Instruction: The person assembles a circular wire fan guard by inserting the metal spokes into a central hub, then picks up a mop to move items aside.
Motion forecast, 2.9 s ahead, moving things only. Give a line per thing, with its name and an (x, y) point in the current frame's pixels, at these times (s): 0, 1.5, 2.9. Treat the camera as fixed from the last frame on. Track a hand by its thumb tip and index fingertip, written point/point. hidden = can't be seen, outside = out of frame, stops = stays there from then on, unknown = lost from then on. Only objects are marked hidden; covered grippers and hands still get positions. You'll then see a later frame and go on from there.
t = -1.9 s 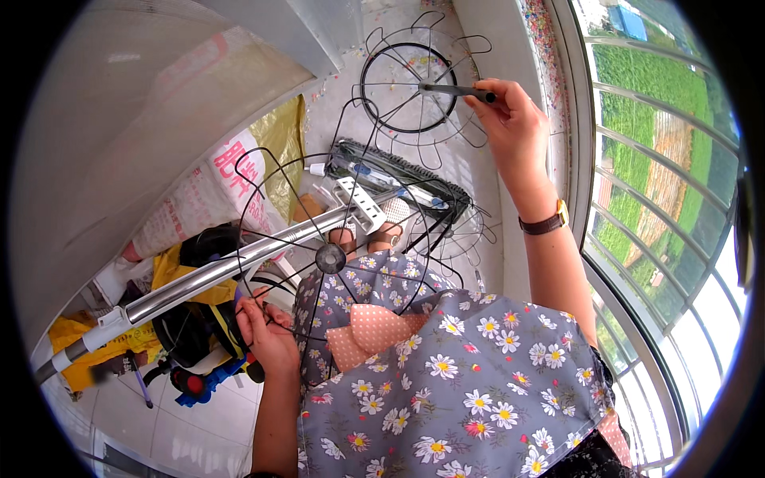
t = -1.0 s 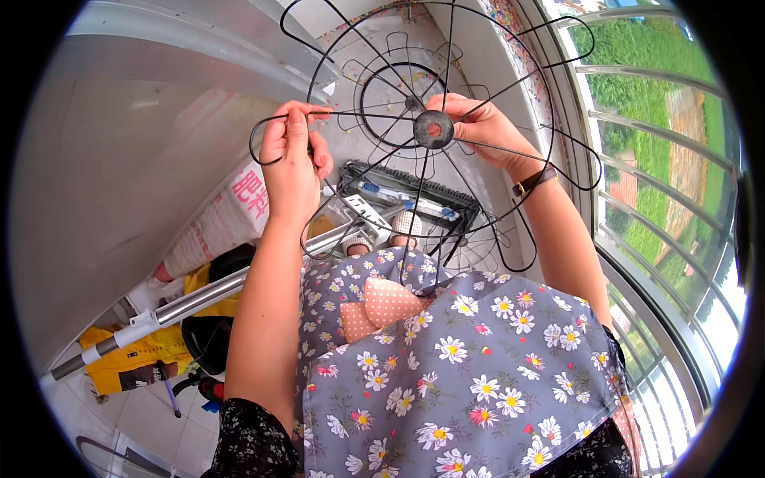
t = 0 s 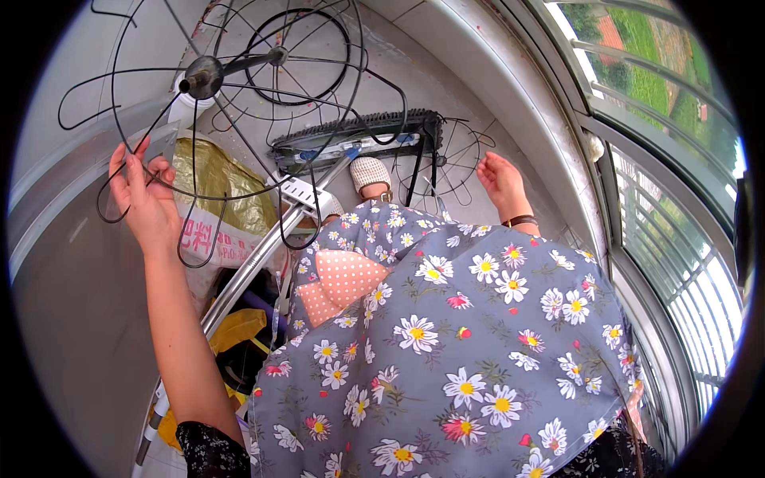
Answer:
round wire tier with petal loops: (203, 78) (81, 112) (136, 128)
black pole section: (415, 177) (470, 131) hidden
left hand: (128, 157)/(127, 143) (303, 322)/(307, 306) (98, 175)/(86, 160)
right hand: (489, 159)/(486, 153) (467, 146)/(476, 134) unknown

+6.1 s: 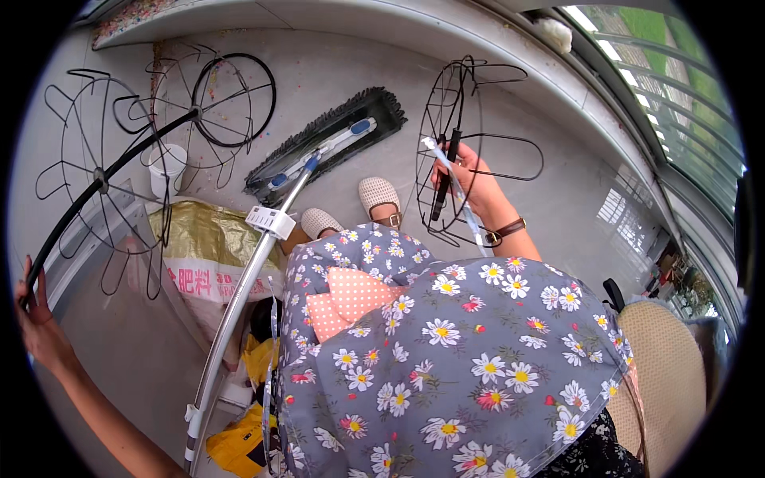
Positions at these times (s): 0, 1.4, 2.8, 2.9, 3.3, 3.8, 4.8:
black pole section: (56, 234) hidden hidden hidden hidden hidden (41, 244)

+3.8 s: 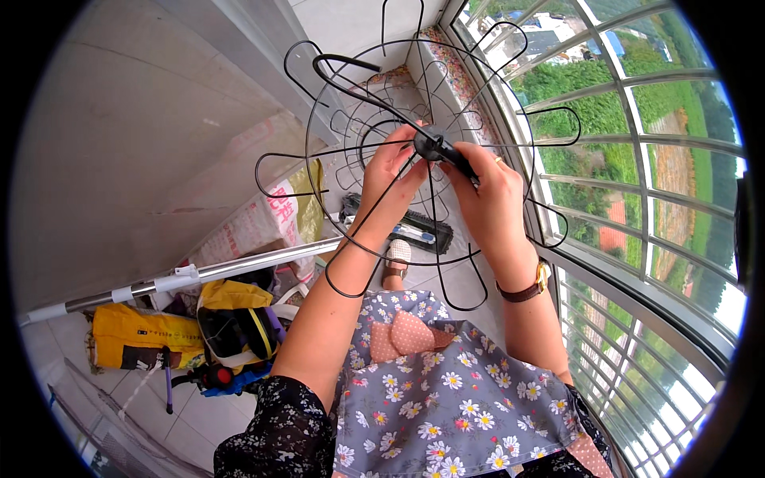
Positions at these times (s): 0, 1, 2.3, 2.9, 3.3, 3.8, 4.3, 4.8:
black wire rack base with ring and pole: (380, 141) (380, 141) (380, 141) (380, 141) (380, 141) (380, 141) (406, 131) (396, 143)
round wire tier with petal loops: (394, 129) (394, 129) (394, 129) (394, 129) (394, 129) (394, 129) (426, 115) (428, 136)
black pole section: hidden (422, 145) (465, 150) (460, 151) (444, 163) (408, 87) (426, 93) (434, 123)
round wire tier with petal loops: (429, 143) (435, 133) (490, 151) (483, 153) (465, 165) (491, 63) (465, 87) (468, 123)
black handle with hanging hook: (448, 153) (595, 168) (598, 184) (590, 192) (577, 191) (614, 240) (469, 150) (460, 171)
left hand: (424, 162)/(416, 126) (422, 165)/(421, 138) (479, 163)/(486, 147) (475, 162)/(483, 145) (463, 168)/(470, 151) (393, 91)/(387, 87) (407, 105)/(400, 108) (410, 126)/(408, 127)
right hand: (454, 166)/(458, 150) (603, 174)/(583, 133) (580, 169)/(591, 165) (560, 173)/(575, 174) (543, 170)/(562, 175) (584, 213)/(590, 209) (448, 157)/(456, 155) (438, 169)/(436, 170)

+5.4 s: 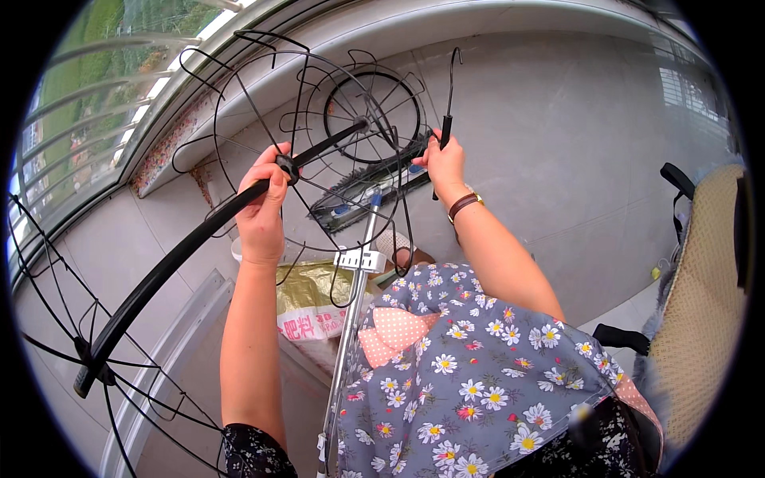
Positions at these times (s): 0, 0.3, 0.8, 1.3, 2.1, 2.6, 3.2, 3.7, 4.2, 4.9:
black wire rack base with ring and pole: (367, 121) (396, 115) (456, 113) (466, 114) (453, 154) stops
round wire tier with petal loops: (287, 168) (373, 162) (475, 106) (505, 112) (475, 200) stops
black pole section: (173, 257) (278, 288) (556, 82) (625, 100) (612, 170) stops
round wire tier with petal loops: (96, 361) outside hidden hidden hidden hidden hidden hidden hidden hidden
black handle with hanging hook: (445, 134) (476, 132) (501, 143) (498, 155) stops
flat mop with silver and white handle: (360, 261) (360, 261) (360, 261) (360, 261) (360, 261) (412, 262) (410, 273) (365, 278) (253, 401) (242, 416)
left hand: (281, 176)/(286, 175) (327, 161)/(330, 156) (368, 100)/(370, 102) (410, 94)/(391, 67) (387, 246)/(379, 230) (429, 327)/(412, 318) (425, 358)/(415, 356) (429, 438)/(416, 433) outside outside
right hand: (433, 137)/(433, 133) (457, 134)/(455, 130) (475, 154)/(478, 153) (475, 204)/(476, 186) (537, 150)/(537, 127) (583, 142)/(572, 127) (474, 276)/(470, 274) (373, 341)/(377, 346) (282, 396)/(287, 395) (275, 382)/(284, 383)

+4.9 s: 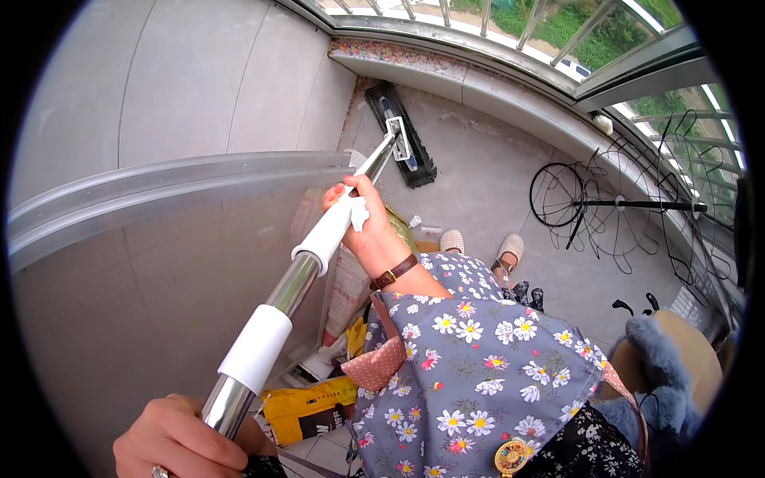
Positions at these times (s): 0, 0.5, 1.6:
flat mop with silver and white handle: (394, 139) (409, 153) (492, 178)
right hand: (350, 175)/(349, 186) (318, 213)/(316, 228) (404, 235)/(394, 253)

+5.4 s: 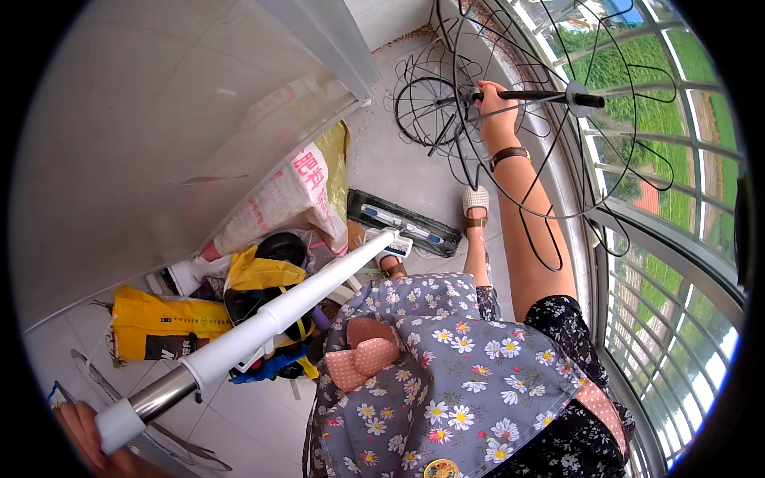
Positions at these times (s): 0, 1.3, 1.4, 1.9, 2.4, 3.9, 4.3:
black wire rack base with ring and pole: (433, 109) (446, 71) (441, 74) (424, 83) (413, 88) stops
round wire tier with petal loops: (478, 97) (488, 49) (484, 51) (485, 58) (518, 84) (520, 167) (539, 155)
black pole section: (534, 96) (536, 13) (535, 14) (537, 13) (588, 53) (624, 98) (657, 92)
round wire tier with petal loops: (577, 99) outside outside outside (651, 43) hidden hidden
flat mop with silver and white handle: (392, 239) (381, 230) (381, 234) (371, 247) stops
right hand: (486, 86)/(478, 82) (486, 38)/(485, 43) (486, 39)/(482, 43) (485, 46)/(482, 50) (526, 75)/(517, 76) (570, 116)/(562, 115) (612, 86)/(609, 86)

